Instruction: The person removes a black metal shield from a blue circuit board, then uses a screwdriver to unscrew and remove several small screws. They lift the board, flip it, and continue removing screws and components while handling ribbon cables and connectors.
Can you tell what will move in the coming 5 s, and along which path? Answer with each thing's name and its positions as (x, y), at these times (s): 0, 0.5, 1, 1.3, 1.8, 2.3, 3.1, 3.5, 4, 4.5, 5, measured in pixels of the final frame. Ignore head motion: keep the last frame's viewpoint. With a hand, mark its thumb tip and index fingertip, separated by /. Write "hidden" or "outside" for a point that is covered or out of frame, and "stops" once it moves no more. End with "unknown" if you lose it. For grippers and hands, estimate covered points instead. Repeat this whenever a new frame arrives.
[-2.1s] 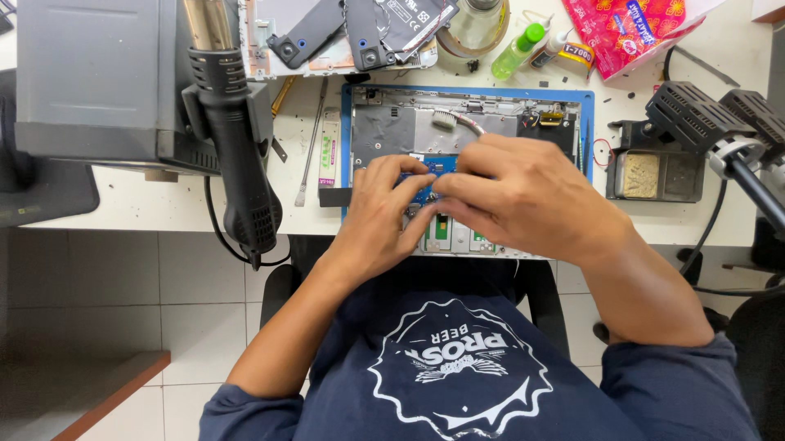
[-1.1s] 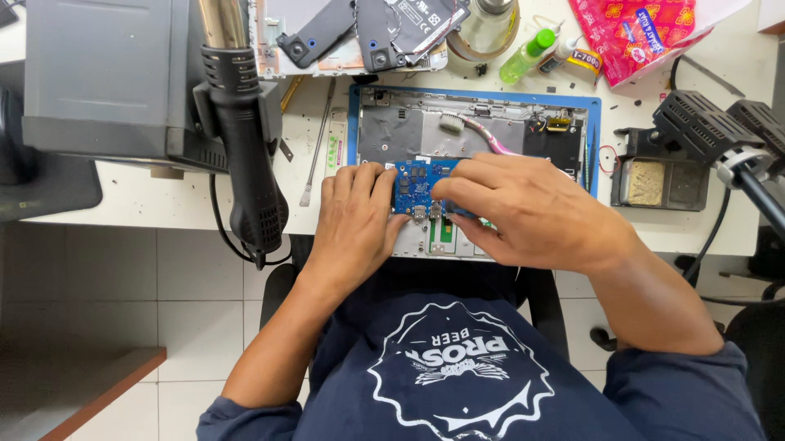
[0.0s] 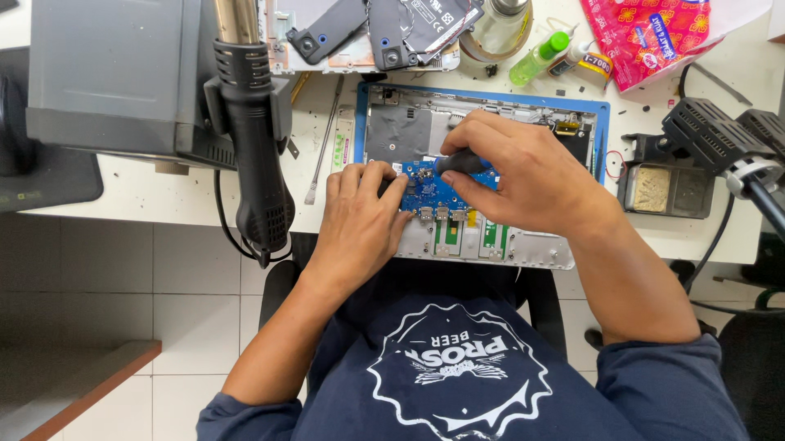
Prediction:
blue circuit board with black shielded back: (432, 190) (433, 189) (432, 189) (432, 191) (433, 193) (439, 191) (432, 194) (438, 190) (454, 189) (460, 190) (483, 189)
blue and black screwdriver: (456, 163) (458, 165) (450, 166) (442, 163) (424, 171) (433, 162) (427, 165) (441, 154) (552, 150) (552, 158) (590, 146)
left hand: (406, 213)/(401, 186) (407, 214)/(401, 184) (407, 212)/(402, 184) (420, 183)/(411, 168) (422, 175)/(425, 159) (424, 184)/(409, 162) (423, 222)/(402, 160) (423, 223)/(403, 156) (419, 229)/(407, 163) (422, 226)/(416, 158) (428, 229)/(430, 158)
right hand: (448, 173)/(451, 154) (450, 175)/(452, 157) (442, 177)/(439, 155) (406, 178)/(456, 158) (427, 169)/(408, 162) (431, 171)/(426, 154) (431, 178)/(424, 162) (437, 170)/(430, 152) (538, 154)/(569, 139) (547, 162)/(568, 157) (580, 148)/(592, 129)

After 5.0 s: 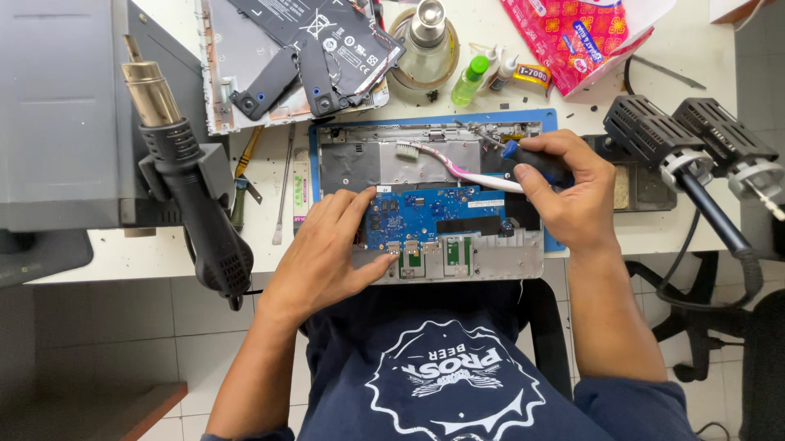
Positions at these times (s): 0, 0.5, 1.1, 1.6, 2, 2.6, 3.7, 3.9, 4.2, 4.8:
blue circuit board with black shielded back: (423, 214) (422, 214) (413, 226) (413, 221) (413, 218) (400, 224) stops
blue and black screwdriver: (527, 158) (515, 159) (491, 183) (499, 178) (516, 165) (424, 184) (372, 214) (372, 195) (374, 193) (350, 194)
pink and white toothbrush: (456, 170) (456, 170) (454, 169) (464, 161) (470, 149) (385, 183) (322, 197) (304, 188) (297, 194) (302, 186)
left hand: (385, 257)/(374, 191) (378, 254)/(370, 188) (381, 264)/(376, 198) (379, 259)/(374, 197) (378, 253)/(372, 192) (394, 261)/(381, 198) (339, 216)/(336, 209) (319, 212)/(321, 201) (304, 224)/(309, 207) (316, 210)/(300, 185)
right hand: (518, 162)/(526, 142) (501, 171)/(505, 144) (482, 190)/(488, 179) (489, 184)/(492, 174) (503, 170)/(503, 164) (422, 195)/(418, 184) (358, 231)/(367, 216) (359, 206)/(366, 202) (379, 195)/(368, 197) (354, 198)/(355, 202)

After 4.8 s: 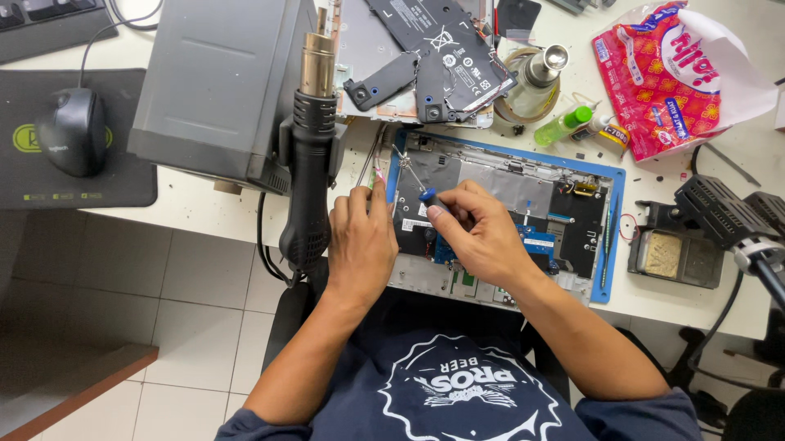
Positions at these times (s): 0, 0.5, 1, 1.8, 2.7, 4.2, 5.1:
blue circuit board with black shielded back: (483, 246) (483, 246) (483, 246) (488, 244) (526, 237) (522, 220) (511, 227)
blue and black screwdriver: (435, 202) (404, 199) (386, 196) hidden (392, 185) stops
left hand: (386, 208)/(379, 181) (391, 204)/(398, 184) (392, 207)/(379, 184) (397, 197)/(382, 168) (482, 246)/(486, 198) (476, 214)/(481, 200) (480, 205)/(477, 204)
right hand: (434, 207)/(432, 210) (399, 210)/(398, 209) (415, 218)/(404, 199) (481, 268)/(484, 221) (518, 270)/(527, 216) (523, 227)/(532, 188) (498, 244)/(518, 189)

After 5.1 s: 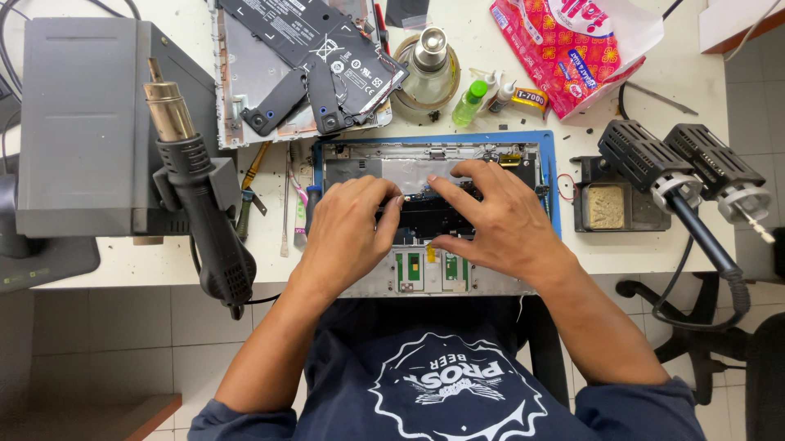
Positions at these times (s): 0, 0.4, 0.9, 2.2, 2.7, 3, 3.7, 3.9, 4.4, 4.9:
blue circuit board with black shielded back: (429, 217) (429, 215) (427, 214) (428, 216) (428, 216) (428, 215) (428, 212) (430, 212) (435, 204) (435, 202)
left hand: (398, 201)/(398, 201) (401, 192)/(399, 193) (404, 186)/(403, 190) (392, 197)/(400, 194) (394, 196)/(403, 191) (397, 194)/(403, 193) (399, 188)/(401, 185) (404, 197)/(407, 183) (399, 196)/(401, 199) (396, 199)/(398, 204)
right hand: (430, 235)/(430, 178) (432, 232)/(429, 175) (428, 231)/(428, 171) (430, 231)/(429, 176) (431, 230)/(428, 176) (431, 230)/(431, 175) (433, 224)/(435, 173) (435, 225)/(436, 174) (438, 215)/(441, 167) (440, 211)/(442, 166)

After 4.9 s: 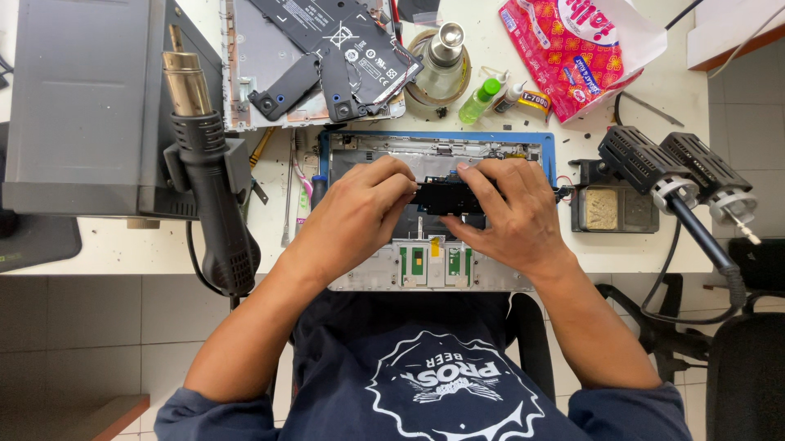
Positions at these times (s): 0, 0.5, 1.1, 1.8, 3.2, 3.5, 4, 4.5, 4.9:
blue circuit board with black shielded back: (445, 197) (458, 200) (470, 190) (491, 190) (443, 207) stops
left hand: (407, 193)/(409, 197) (421, 207)/(436, 194) (445, 223)/(456, 211) (483, 253)/(488, 217) (413, 190)/(408, 191) (411, 187)/(409, 187) (411, 187)/(412, 183) (410, 183)/(409, 184) (416, 181)/(414, 183)
right hand: (447, 207)/(456, 161) (453, 216)/(464, 159) (454, 214)/(472, 153) (477, 207)/(500, 160) (450, 228)/(450, 167) (450, 228)/(450, 169) (449, 232)/(452, 173) (444, 228)/(449, 171) (440, 225)/(450, 168)

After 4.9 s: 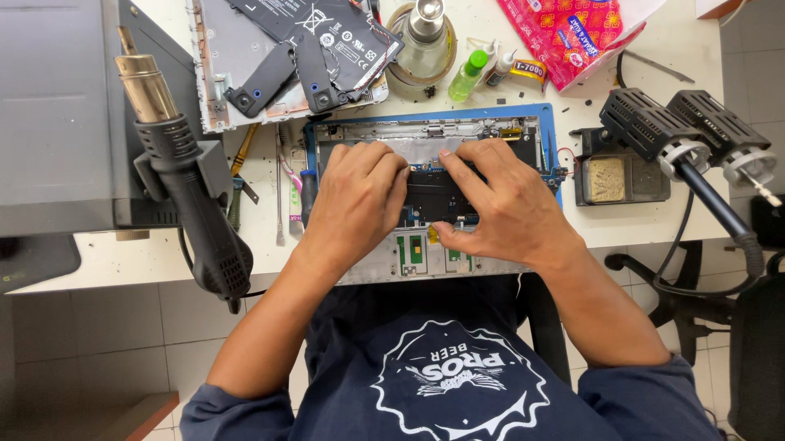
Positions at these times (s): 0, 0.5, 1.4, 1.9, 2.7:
blue circuit board with black shielded back: (432, 196) (434, 195) (438, 183) (431, 177) (422, 172)
left hand: (406, 169)/(403, 172) (404, 173)/(411, 167) (420, 158)/(410, 159) (410, 149)/(405, 159) (403, 141)/(398, 152)
right hand: (435, 214)/(440, 153) (435, 211)/(445, 151) (427, 197)/(449, 143) (415, 192)/(439, 144) (420, 184)/(435, 144)

